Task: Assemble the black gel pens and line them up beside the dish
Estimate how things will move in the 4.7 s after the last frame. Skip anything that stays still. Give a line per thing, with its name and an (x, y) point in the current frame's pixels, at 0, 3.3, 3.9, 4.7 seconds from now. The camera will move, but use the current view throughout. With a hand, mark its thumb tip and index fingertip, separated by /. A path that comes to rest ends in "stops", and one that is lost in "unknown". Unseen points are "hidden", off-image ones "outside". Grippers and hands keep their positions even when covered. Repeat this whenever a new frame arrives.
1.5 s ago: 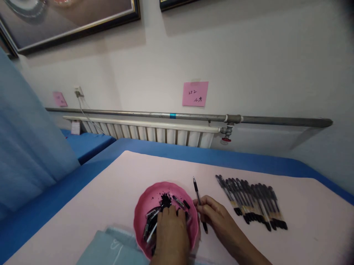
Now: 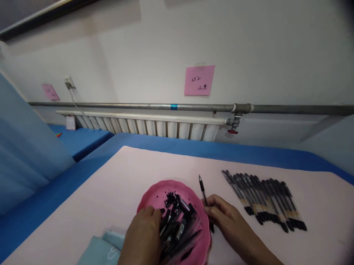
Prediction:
black gel pen: (206, 204) (225, 212) (222, 211) (204, 263)
left hand: (152, 223)/(161, 225) outside (180, 227)/(180, 232) (169, 219)/(164, 219)
right hand: (204, 207)/(212, 213) (221, 216)/(225, 220) (219, 215)/(223, 219) outside

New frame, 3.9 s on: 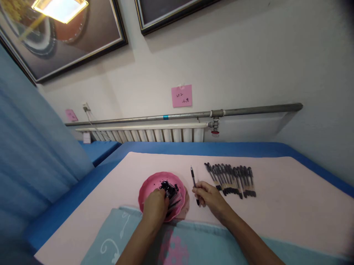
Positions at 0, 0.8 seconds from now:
black gel pen: (195, 186) (175, 207)
left hand: (167, 198)/(167, 200) (155, 185)/(154, 188)
right hand: (193, 189)/(196, 191) (176, 213)/(175, 219)

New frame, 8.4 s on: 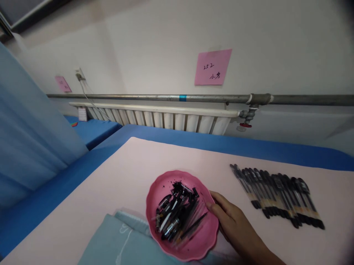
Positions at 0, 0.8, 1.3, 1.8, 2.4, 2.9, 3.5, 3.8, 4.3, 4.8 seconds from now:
clear pen barrel: hidden hidden hidden hidden hidden hidden hidden hidden (197, 202) (210, 222)
black ink refill: hidden hidden hidden hidden hidden hidden hidden hidden (200, 195) (246, 190)
right hand: (208, 198)/(198, 189) (208, 198)/(199, 190) (207, 197)/(199, 192) (208, 200)/(201, 193) (207, 198)/(201, 193) (207, 199)/(201, 193) (219, 195)/(211, 195) (219, 196)/(211, 196) (205, 213)/(206, 217) (245, 189)/(242, 192)

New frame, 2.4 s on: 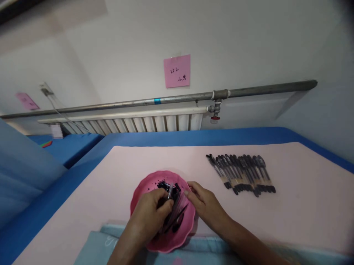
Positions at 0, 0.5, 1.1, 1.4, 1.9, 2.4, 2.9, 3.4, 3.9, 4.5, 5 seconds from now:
clear pen barrel: hidden hidden hidden hidden (172, 195) (184, 209) (186, 209) (186, 209) (189, 209) (173, 196) (158, 190)
black ink refill: hidden hidden hidden hidden (176, 188) (206, 175) (207, 176) (197, 176) (197, 186) hidden hidden
black pen grip tip: hidden hidden hidden hidden hidden (191, 202) (192, 204) (192, 200) (195, 207) (179, 189) (159, 178)
left hand: (172, 200)/(171, 208) (175, 211)/(176, 215) (175, 212)/(175, 214) (175, 208)/(176, 213) (176, 186)/(175, 190) (190, 206)/(195, 203) (191, 209)/(196, 205) (192, 205)/(198, 205) (196, 207)/(199, 209) (178, 189)/(179, 198) (161, 177)/(163, 180)
right hand: (185, 190)/(180, 187) (185, 190)/(181, 187) (192, 184)/(188, 186) (192, 185)/(187, 187) (180, 203)/(182, 206) (204, 174)/(204, 177) (204, 175)/(205, 180) (197, 183)/(197, 189) (196, 180)/(202, 188) (200, 178)/(198, 182) (190, 190)/(190, 194)

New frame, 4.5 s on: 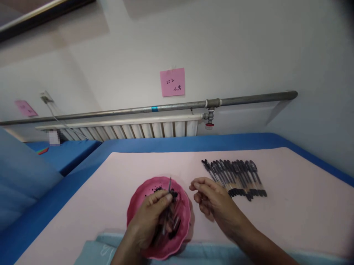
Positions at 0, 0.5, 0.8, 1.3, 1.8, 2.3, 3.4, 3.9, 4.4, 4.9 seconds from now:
clear pen barrel: (168, 202) (154, 196) (175, 202) (195, 184) (194, 186) (193, 188) (177, 208) (178, 208) (183, 214) (184, 219)
black pen grip tip: (174, 194) (155, 184) (181, 195) (134, 189) (151, 198) (156, 197) (156, 182) (162, 187) (169, 192) (172, 195)
left hand: (173, 195)/(174, 203) (157, 183)/(159, 186) (181, 198)/(185, 195) (139, 188)/(140, 190) (154, 201)/(157, 204) (157, 198)/(162, 199) (156, 180)/(154, 182) (163, 185)/(160, 187) (169, 190)/(167, 190) (174, 194)/(173, 196)
right hand: (193, 184)/(192, 187) (185, 195)/(185, 199) (175, 210)/(175, 208) (191, 187)/(195, 188) (190, 188)/(193, 187) (189, 191)/(192, 191) (179, 214)/(178, 222) (179, 213)/(179, 220) stops

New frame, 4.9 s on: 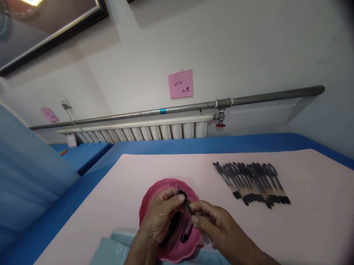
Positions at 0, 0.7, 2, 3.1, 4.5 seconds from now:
clear pen barrel: (197, 222) (204, 198) (202, 197) (202, 196) (212, 191)
black pen grip tip: (184, 197) (201, 180) (199, 180) (198, 180) (229, 185)
left hand: (186, 196)/(185, 198) (161, 185)/(166, 196) (157, 207)/(161, 211) (181, 211)/(187, 212) (188, 199)/(186, 198)
right hand: (191, 214)/(192, 220) (201, 197)/(206, 201) (199, 197)/(203, 202) (200, 199)/(201, 202) (208, 190)/(207, 190)

